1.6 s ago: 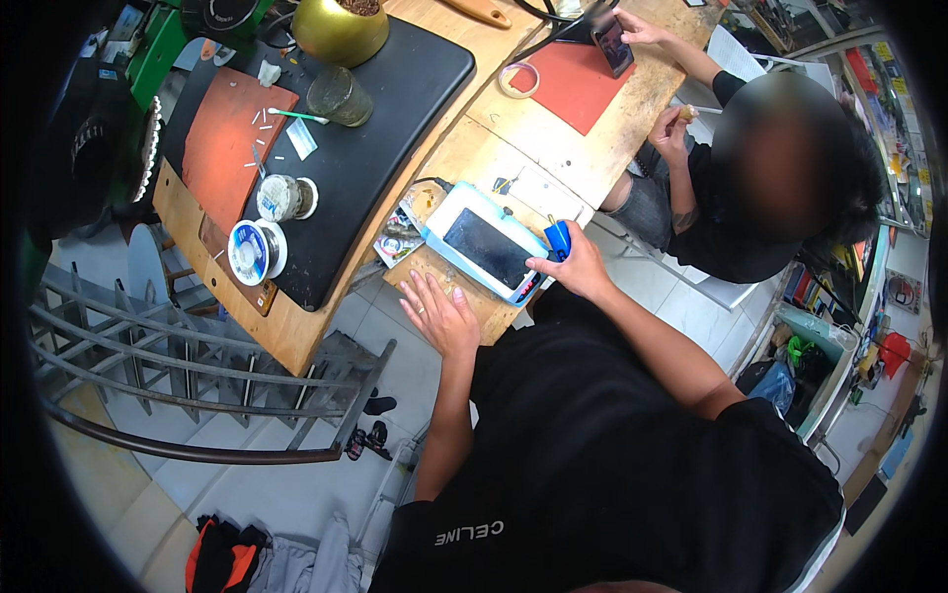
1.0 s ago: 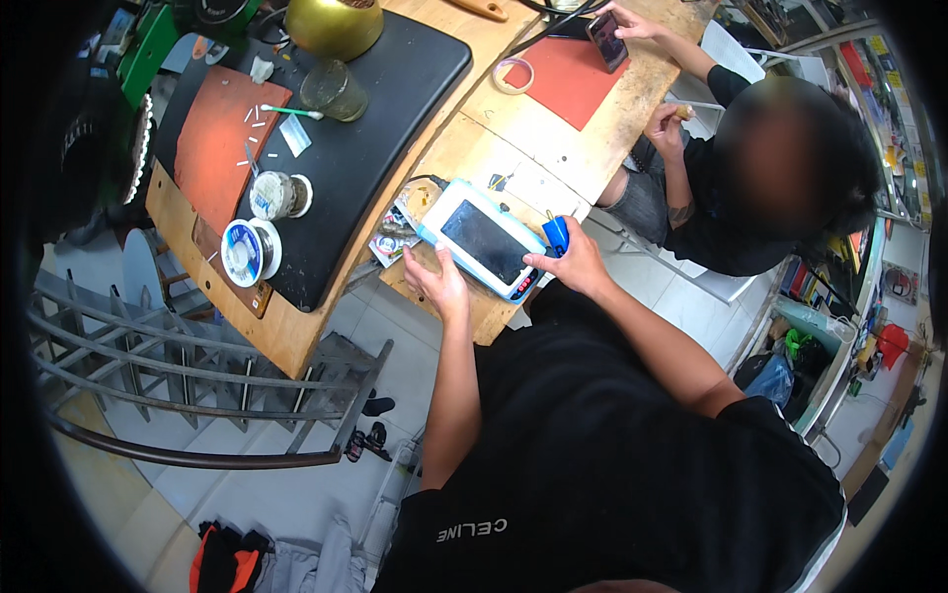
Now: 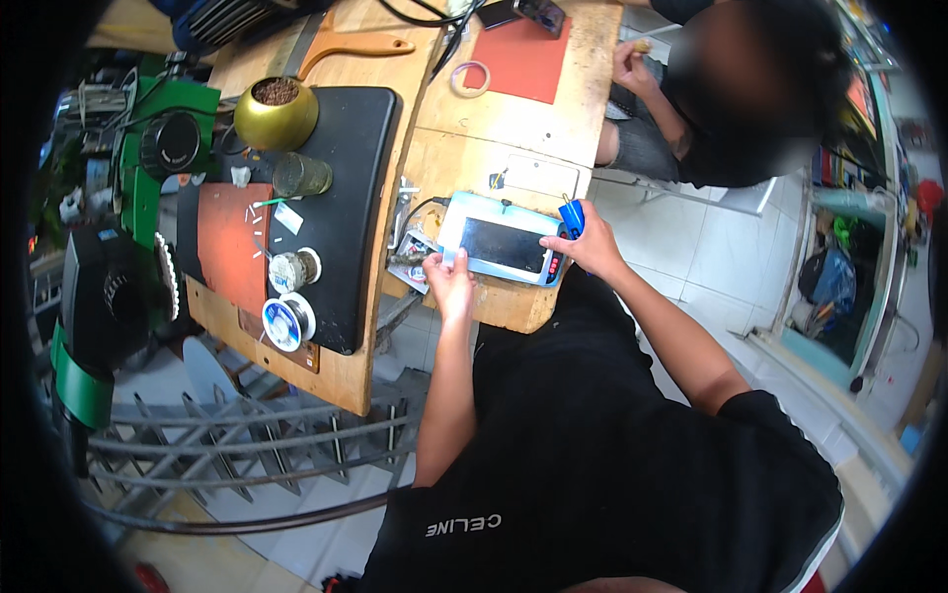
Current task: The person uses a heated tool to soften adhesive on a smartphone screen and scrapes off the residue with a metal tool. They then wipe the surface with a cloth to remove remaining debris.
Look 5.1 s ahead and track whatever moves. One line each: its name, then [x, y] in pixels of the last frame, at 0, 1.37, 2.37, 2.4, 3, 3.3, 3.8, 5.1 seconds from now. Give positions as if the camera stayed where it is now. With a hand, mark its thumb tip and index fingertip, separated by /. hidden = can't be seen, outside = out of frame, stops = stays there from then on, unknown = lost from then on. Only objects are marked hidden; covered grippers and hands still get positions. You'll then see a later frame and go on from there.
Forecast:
blue-handled metal-tipped tool: [572, 218] [494, 323] [521, 330] [522, 330] [586, 268] [582, 173] [525, 139] [527, 137]
left hand: [460, 251]/[444, 253] [470, 235]/[459, 228] [479, 233]/[455, 221] [479, 233]/[454, 221] [416, 259]/[429, 271] [437, 286]/[453, 300] [462, 305]/[462, 303] [463, 251]/[460, 242]
right hand: [541, 241]/[572, 205] [492, 306]/[491, 296] [522, 310]/[516, 309] [523, 311]/[519, 310] [570, 271]/[590, 251] [576, 188]/[583, 164] [508, 155]/[500, 134] [548, 239]/[556, 203]

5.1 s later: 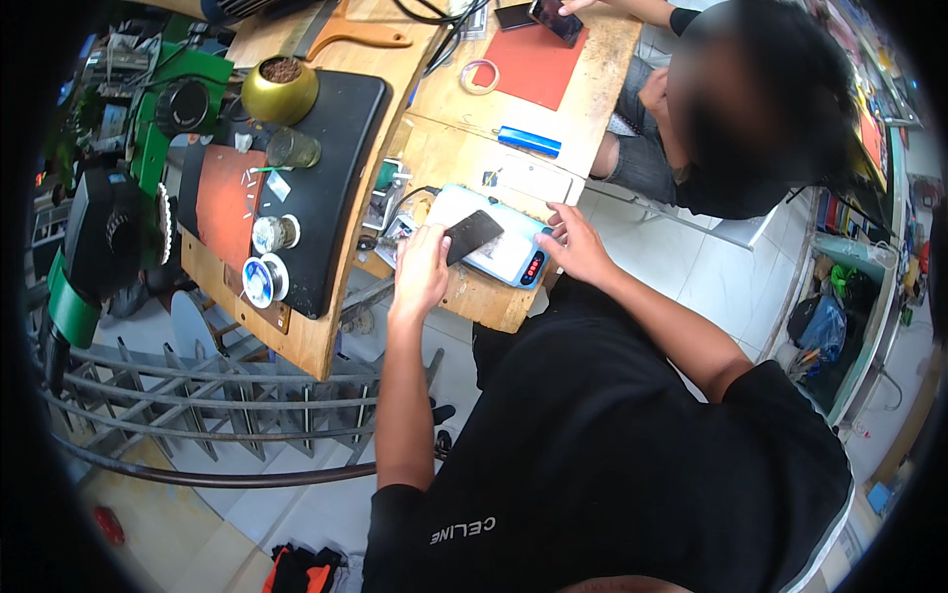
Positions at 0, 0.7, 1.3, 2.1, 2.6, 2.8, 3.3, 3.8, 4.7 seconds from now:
black smartphone screen: [468, 237] [492, 237] [470, 237] stops
small white cloth wad: hidden hidden hidden [555, 290] [501, 265] [541, 228] [507, 120] hidden hidden
left hand: [446, 241]/[445, 232] [473, 226]/[476, 205] [403, 336]/[399, 329] [401, 292]/[407, 299] [487, 265]/[491, 256] [467, 314]/[465, 306] [465, 338]/[476, 326] [478, 310]/[477, 329] [469, 307]/[469, 320]
right hand: [532, 242]/[545, 208] [530, 242]/[528, 243] [496, 267]/[494, 227] [542, 287]/[553, 265] [513, 271]/[510, 263] [545, 231]/[541, 224] [504, 120]/[509, 124] outside outside

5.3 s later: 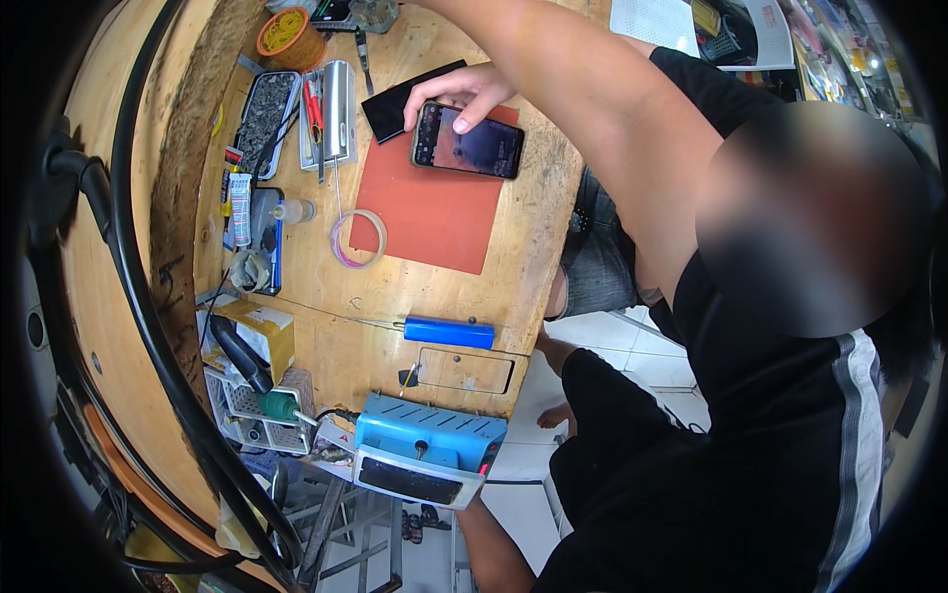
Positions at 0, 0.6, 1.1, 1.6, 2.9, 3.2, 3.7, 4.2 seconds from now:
small white cloth wad: hidden hidden [428, 416] [420, 473] [413, 470] [381, 438] [380, 441] [390, 443]
left hand: [421, 454]/[424, 458] [432, 465]/[436, 468] [435, 482]/[449, 470] [440, 479]/[444, 466] [370, 454]/[335, 437] [408, 460]/[345, 444] [383, 451]/[325, 444] [405, 461]/[339, 454]
right hand: outside [388, 41]/[381, 32] [452, 406]/[438, 408] [438, 472]/[426, 477] [425, 472]/[420, 476] [406, 448]/[405, 451] stops

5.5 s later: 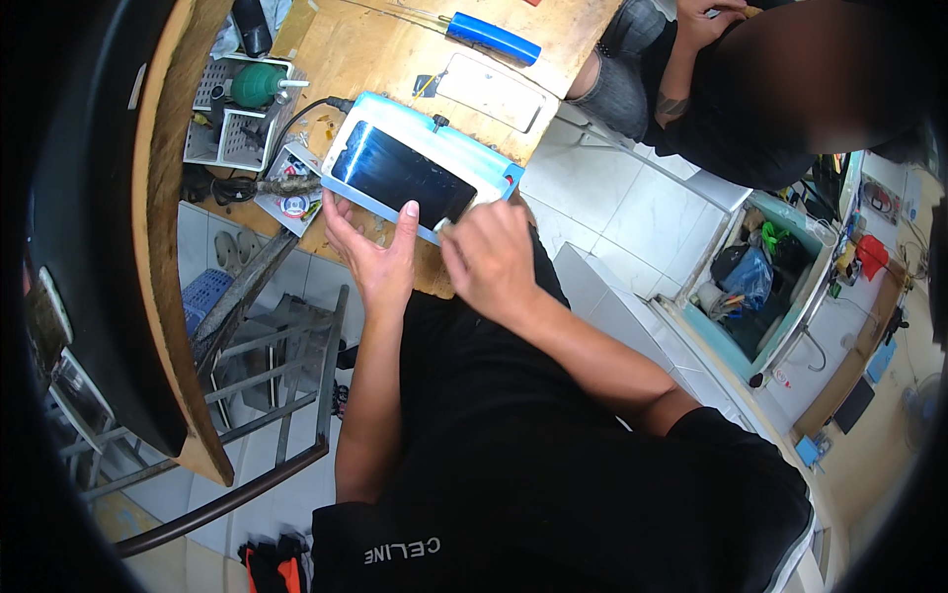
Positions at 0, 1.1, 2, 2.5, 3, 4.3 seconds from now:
small white cloth wad: [443, 230] [399, 148] [370, 151] [379, 184] [403, 202] [353, 182]
left hand: [415, 206]/[322, 190] [410, 199]/[320, 189] [399, 199]/[328, 187] [343, 164]/[283, 167] [339, 159]/[289, 169] [334, 162]/[301, 167]
right hand: [455, 222]/[462, 221] [415, 164]/[420, 158] [398, 176]/[401, 173] [401, 201]/[397, 194] [415, 217]/[413, 209] [383, 207]/[378, 198]

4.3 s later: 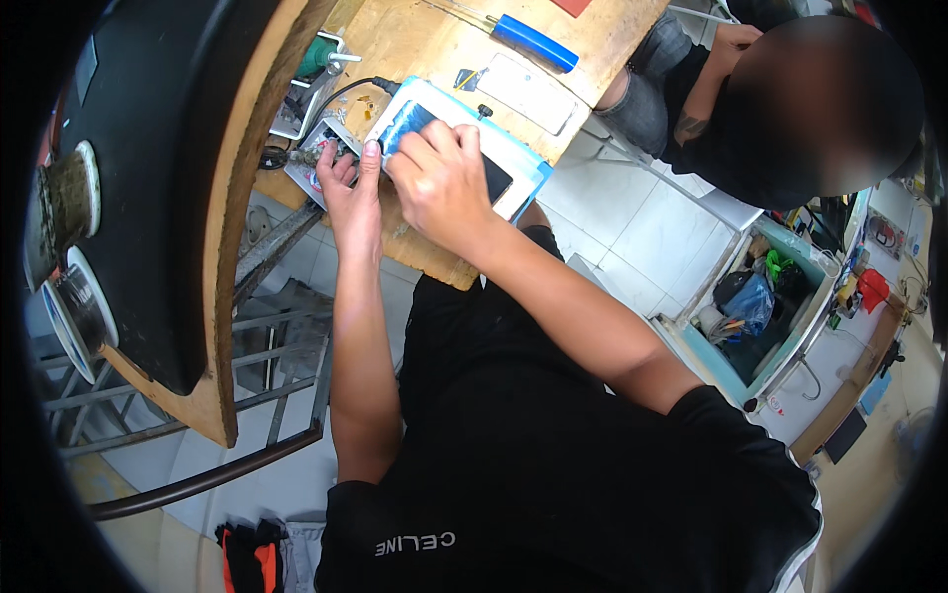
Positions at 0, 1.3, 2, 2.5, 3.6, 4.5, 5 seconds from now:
small white cloth wad: [390, 162] [463, 189] [432, 173] [456, 188] [490, 209] [474, 201] [480, 208]
left hand: [372, 141]/[333, 144] [398, 153]/[347, 149] [390, 151]/[342, 152] unknown
right hand: [415, 190]/[413, 179] [463, 194]/[462, 190] [460, 187]/[443, 177] [469, 191]/[458, 190] [497, 218]/[495, 212] [481, 206]/[482, 202] [482, 224]/[482, 215]

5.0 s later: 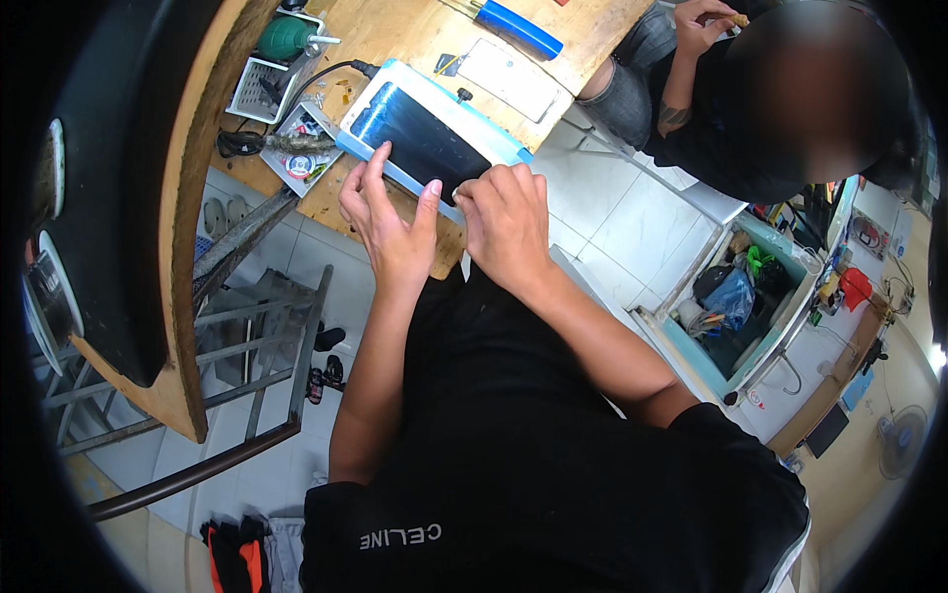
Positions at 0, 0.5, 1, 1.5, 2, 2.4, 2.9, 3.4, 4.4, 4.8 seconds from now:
small white cloth wad: [458, 194] [454, 206] [447, 212] [445, 225] [493, 167] [479, 181] [454, 208] [482, 169] [471, 178] [478, 174]
left hand: [437, 187]/[385, 146] [439, 187]/[385, 146] [439, 187]/[385, 145] [437, 187]/[382, 147] [433, 188]/[377, 148] [431, 187]/[375, 148] [435, 186]/[376, 147] [433, 187]/[374, 147] [425, 173]/[383, 148] [413, 154]/[378, 145]
right hand: [460, 211]/[459, 202] [459, 223]/[459, 216] [453, 222]/[454, 215] [447, 238]/[453, 233] [487, 179]/[494, 175] [477, 197]/[480, 193] [463, 208]/[465, 206] [485, 185]/[489, 180] [478, 185]/[474, 177] [472, 168]/[462, 165]

